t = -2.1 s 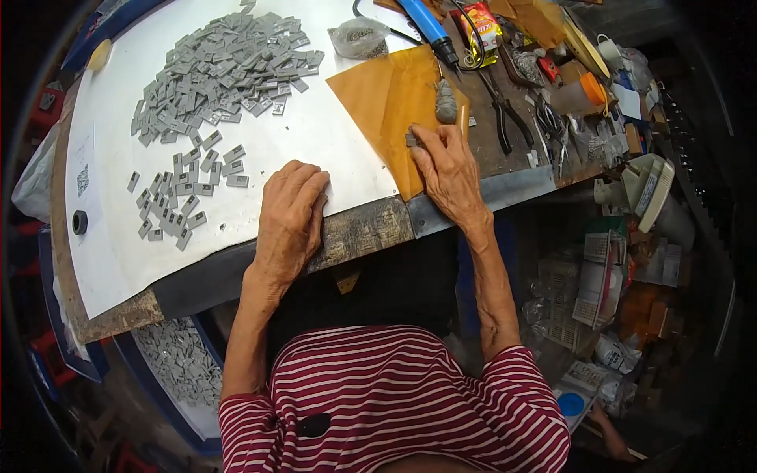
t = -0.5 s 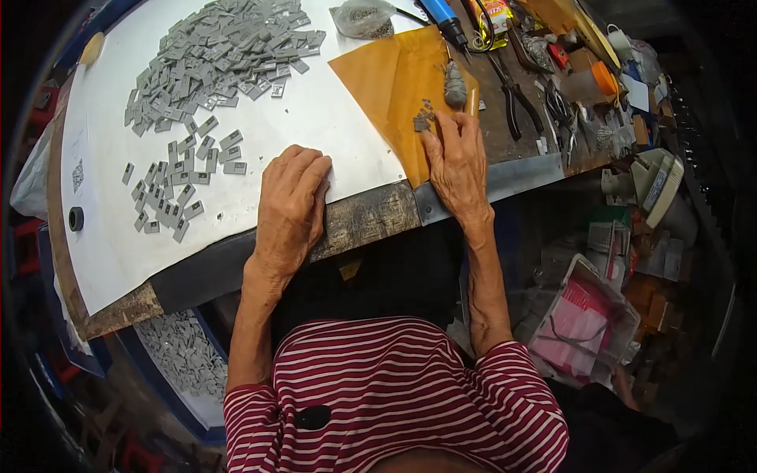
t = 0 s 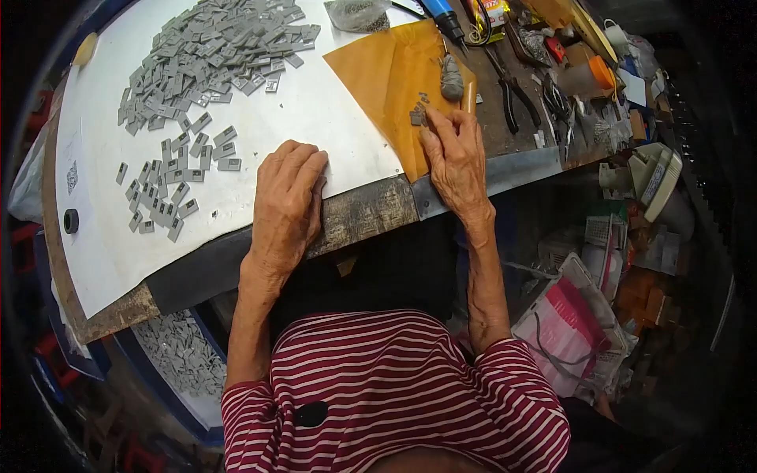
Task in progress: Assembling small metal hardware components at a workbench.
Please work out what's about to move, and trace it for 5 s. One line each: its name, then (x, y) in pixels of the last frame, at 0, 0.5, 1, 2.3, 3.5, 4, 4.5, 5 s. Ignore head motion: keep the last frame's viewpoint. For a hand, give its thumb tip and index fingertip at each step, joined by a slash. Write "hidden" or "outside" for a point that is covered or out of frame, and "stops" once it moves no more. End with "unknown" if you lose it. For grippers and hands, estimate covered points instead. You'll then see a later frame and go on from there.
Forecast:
left hand: (315, 178)/(322, 157) (308, 193)/(315, 171) (320, 308)/(328, 285) (394, 296)/(413, 275) (286, 403)/(329, 400) outside/(317, 471) outside outside
right hand: (426, 135)/(436, 110) (425, 143)/(432, 116) (432, 145)/(439, 123) (421, 142)/(427, 117) (419, 139)/(420, 118) (425, 141)/(428, 119) (414, 138)/(415, 116) (423, 140)/(424, 118)

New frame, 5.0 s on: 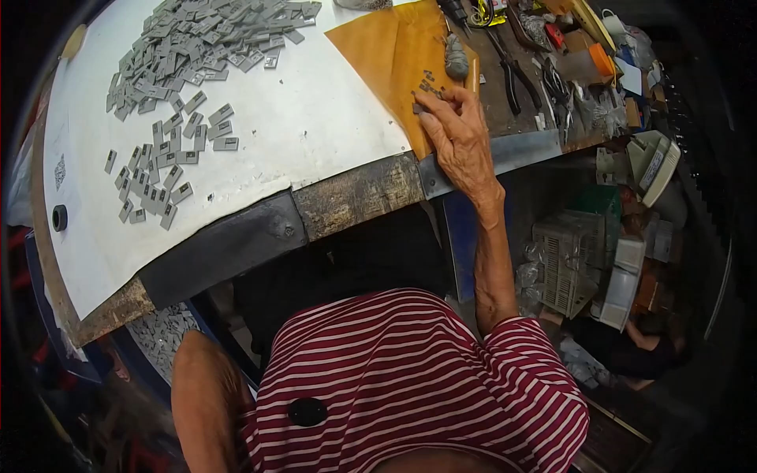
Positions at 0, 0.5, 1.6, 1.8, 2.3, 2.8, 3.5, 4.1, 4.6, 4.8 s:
left hand: outside outside (409, 463)/(409, 459) (427, 218)/(447, 190) (413, 181)/(419, 148) (410, 181)/(416, 149) unknown
right hand: (427, 118)/(428, 97) (425, 130)/(426, 108) (413, 145)/(418, 110) (420, 144)/(419, 109) (427, 148)/(415, 108) (426, 143)/(410, 102) (441, 147)/(416, 110) (451, 148)/(429, 114) stops

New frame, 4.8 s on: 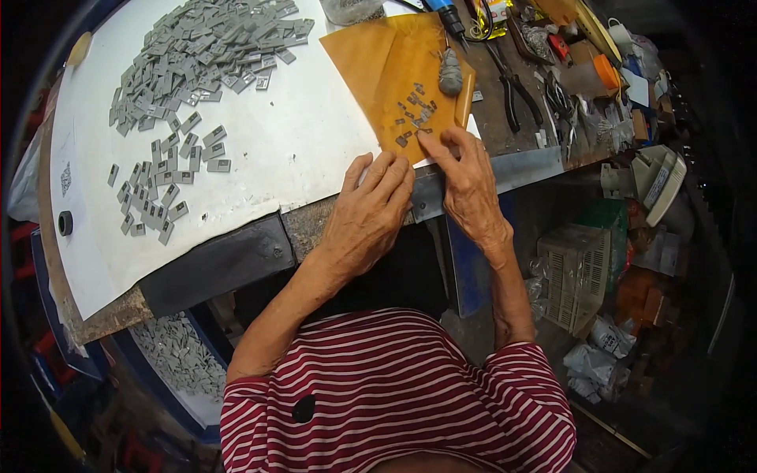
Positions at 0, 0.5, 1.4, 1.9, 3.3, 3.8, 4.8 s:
right hand: (447, 168)/(428, 135) (454, 170)/(431, 136) (445, 163)/(425, 126) (442, 161)/(422, 126) (431, 168)/(402, 138) (426, 169)/(402, 139) (424, 157)/(405, 129)

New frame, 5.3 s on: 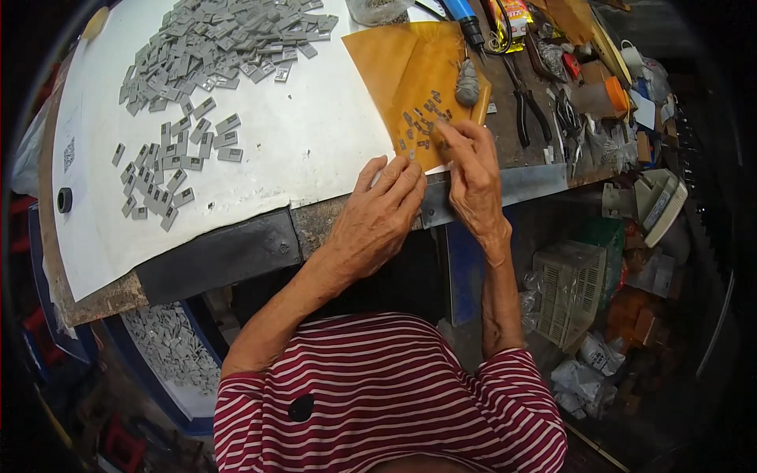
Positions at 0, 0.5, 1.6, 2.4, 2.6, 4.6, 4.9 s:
right hand: (454, 159)/(443, 126) (461, 163)/(449, 131) (437, 146)/(427, 120) (476, 165)/(468, 137) (476, 168)/(460, 142) (475, 177)/(460, 144) (477, 177)/(467, 148)

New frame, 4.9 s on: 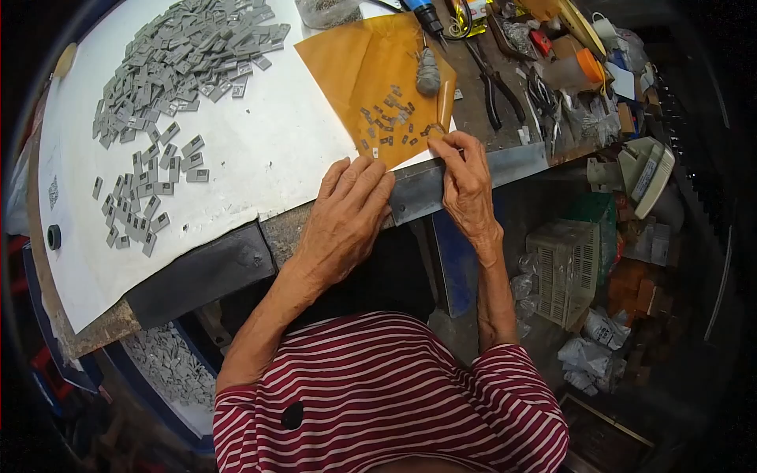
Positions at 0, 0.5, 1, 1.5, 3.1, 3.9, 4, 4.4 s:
left hand: (382, 212)/(389, 178) (370, 219)/(380, 192) (369, 224)/(379, 194) (374, 231)/(386, 199) (366, 223)/(381, 198) (362, 226)/(378, 205) (363, 226)/(379, 205) (330, 227)/(347, 204)
right hand: (450, 167)/(435, 139) (464, 205)/(466, 200) (437, 314)/(430, 318) (454, 327)/(448, 330) (467, 344)/(457, 337) (456, 347)/(445, 344) (457, 342)/(446, 339) (444, 255)/(443, 252)

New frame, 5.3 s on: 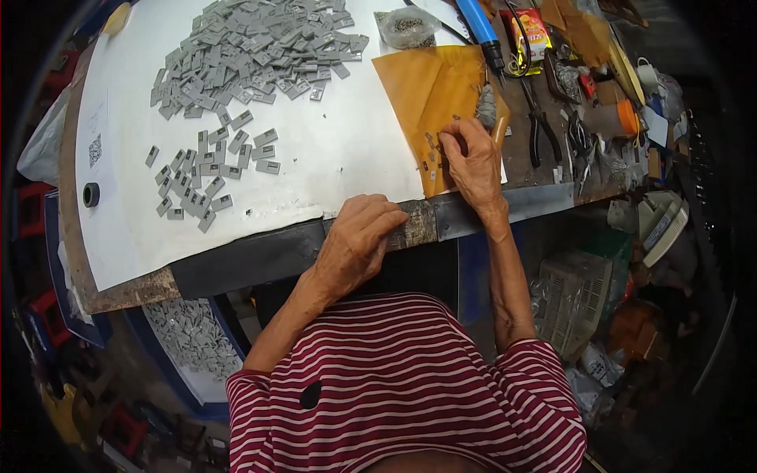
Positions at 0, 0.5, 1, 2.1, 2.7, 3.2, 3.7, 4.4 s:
grey rectangular plastic piece: hidden hidden hidden hidden (392, 136) (395, 166) (396, 173) (396, 176)
small metal clip: hidden hidden hidden hidden (431, 138) (407, 162) (404, 170) (401, 174)
left hand: (385, 231)/(403, 218) (387, 233)/(405, 218) (313, 141)/(323, 125) (318, 76)/(322, 68) (387, 126)/(393, 126) (387, 167)/(397, 155) (388, 173)/(396, 164) (390, 175)/(398, 167)
right hand: (446, 134)/(450, 133) (449, 133)/(453, 133) (446, 130)/(452, 131) (448, 133)/(455, 129) (432, 147)/(434, 141) (412, 166)/(410, 158) (407, 175)/(409, 165) (402, 175)/(403, 171)

